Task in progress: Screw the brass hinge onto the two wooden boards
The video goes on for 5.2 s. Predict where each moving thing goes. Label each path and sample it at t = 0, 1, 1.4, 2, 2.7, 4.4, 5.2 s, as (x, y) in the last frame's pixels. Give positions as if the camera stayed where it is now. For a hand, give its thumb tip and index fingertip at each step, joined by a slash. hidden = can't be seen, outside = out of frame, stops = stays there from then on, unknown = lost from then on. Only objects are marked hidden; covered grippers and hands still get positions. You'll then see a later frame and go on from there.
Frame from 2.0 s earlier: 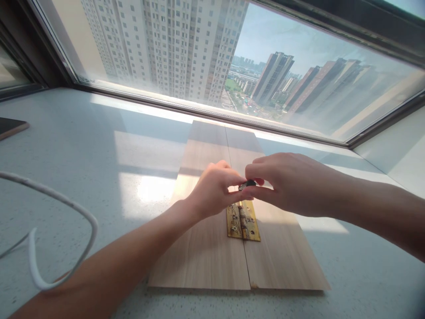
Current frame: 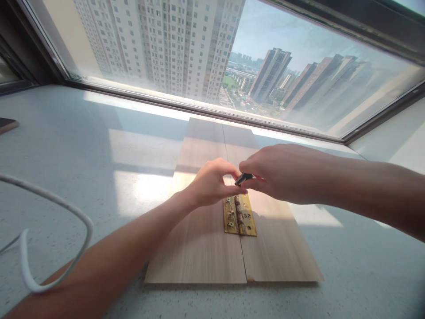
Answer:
left hand: (248, 192)/(243, 189) (252, 192)/(242, 192) (246, 192)/(244, 191) (238, 187)/(237, 188) (226, 191)/(230, 191) (230, 194)/(234, 196) (233, 193)/(231, 195)
right hand: (248, 183)/(264, 189) (237, 176)/(264, 190) (245, 187)/(245, 186) (247, 182)/(244, 188) (245, 178)/(245, 185) (243, 190)/(244, 186) (252, 183)/(253, 182)

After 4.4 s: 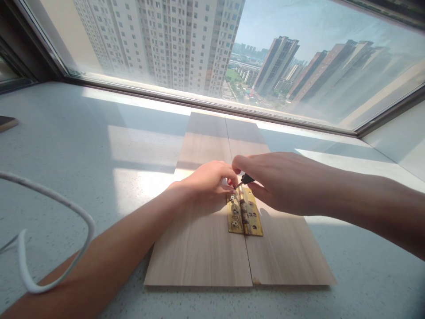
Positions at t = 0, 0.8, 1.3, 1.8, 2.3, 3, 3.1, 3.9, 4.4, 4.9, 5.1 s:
small screwdriver with dark handle: (245, 180) (255, 177) (307, 199) (313, 209) (310, 211) (305, 210) (305, 211) (275, 175) (263, 171) (272, 169) (267, 185)
small metal screw: (230, 197) hidden hidden hidden hidden (247, 170) (248, 169) (242, 176) (242, 172) (248, 169) (248, 169)
left hand: (233, 192)/(238, 194) (236, 190)/(235, 192) (241, 189)/(228, 193) (242, 182)/(227, 184) (238, 191)/(240, 194) (248, 174)/(240, 176) (251, 170)/(244, 170) (213, 175)/(198, 187) (211, 177)/(201, 189) stops
right hand: (248, 188)/(249, 183) (258, 180)/(260, 179) (308, 199)/(309, 199) (314, 206)/(313, 208) (313, 207)/(312, 211) (309, 206)/(307, 211) (310, 207)/(308, 211) (278, 174)/(277, 177) (265, 168)/(266, 172) (273, 165)/(273, 170) (264, 178)/(266, 184)

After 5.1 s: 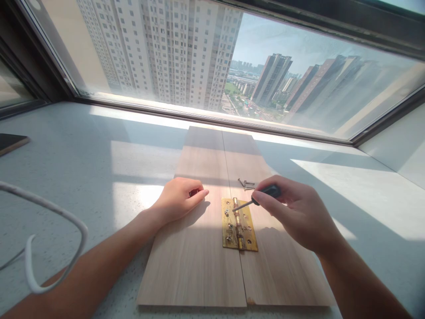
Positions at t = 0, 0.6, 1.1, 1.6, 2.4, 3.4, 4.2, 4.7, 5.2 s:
small screwdriver with dark handle: (256, 198) (244, 199) (238, 193) (239, 195) (239, 191) (242, 191) (240, 195) stops
left hand: (206, 191)/(198, 201) (206, 191)/(200, 200) (240, 194)/(241, 169) (247, 198)/(251, 196) (246, 204)/(248, 207) (245, 203)/(245, 205) (245, 205)/(246, 204) (241, 203)/(248, 201) (244, 202)/(251, 204)
right hand: (253, 192)/(256, 197) (240, 194)/(241, 200) (235, 178)/(241, 186) (233, 180)/(259, 197) (232, 186)/(258, 206) (233, 186)/(259, 206) (235, 184)/(261, 206) (235, 186)/(261, 203) (237, 188)/(253, 201)

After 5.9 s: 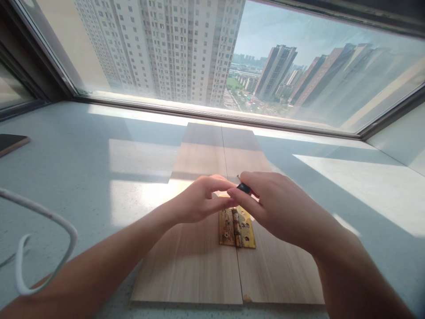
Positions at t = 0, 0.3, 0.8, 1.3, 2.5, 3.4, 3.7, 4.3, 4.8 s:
left hand: (241, 200)/(246, 206) (243, 200)/(244, 198) (242, 201)/(242, 200) (239, 201)/(241, 204) (240, 197)/(241, 196) (239, 198)/(246, 205) (238, 196)/(238, 202) (240, 199)/(243, 201) (237, 197)/(245, 202)
right hand: (232, 188)/(253, 204) (235, 179)/(257, 201) (230, 183)/(252, 197) (229, 182)/(250, 195) (235, 176)/(257, 197) (234, 184)/(257, 203) (233, 178)/(254, 199) (229, 181)/(257, 202) (235, 185)/(259, 207)

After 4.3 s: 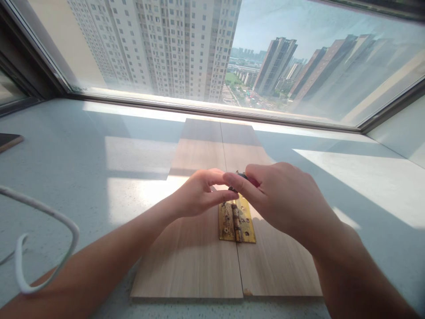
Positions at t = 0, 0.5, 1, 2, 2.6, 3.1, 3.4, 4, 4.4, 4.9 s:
left hand: (240, 194)/(243, 196) (236, 192)/(245, 197) (245, 194)/(252, 206) (244, 198)/(243, 194) (242, 193)/(242, 193) (240, 192)/(247, 196) (242, 191)/(243, 196) (244, 192)/(243, 194) (242, 193)/(246, 193) (244, 195)/(251, 204)
right hand: (228, 175)/(257, 196) (234, 180)/(259, 201) (235, 181)/(257, 198) (234, 181)/(254, 194) (229, 173)/(255, 190) (229, 177)/(255, 193) (234, 174)/(257, 194) (236, 177)/(267, 195) (234, 182)/(251, 193) (232, 180)/(255, 195)

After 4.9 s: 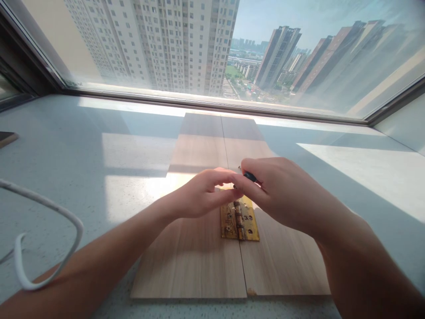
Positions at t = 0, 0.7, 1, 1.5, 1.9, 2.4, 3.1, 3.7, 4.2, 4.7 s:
left hand: (247, 192)/(255, 202) (245, 190)/(256, 192) (245, 191)/(244, 189) (244, 191)/(252, 192) (247, 192)/(249, 189) (250, 193)/(250, 188) (251, 192)/(248, 184) (247, 189)/(235, 189) (240, 192)/(243, 191) (247, 192)/(246, 187)
right hand: (234, 176)/(260, 192) (240, 174)/(265, 195) (230, 173)/(260, 191) (234, 173)/(257, 193) (238, 172)/(255, 194) (238, 168)/(259, 192) (240, 169)/(261, 190) (233, 170)/(253, 189) (243, 177)/(243, 192) (239, 170)/(242, 179)

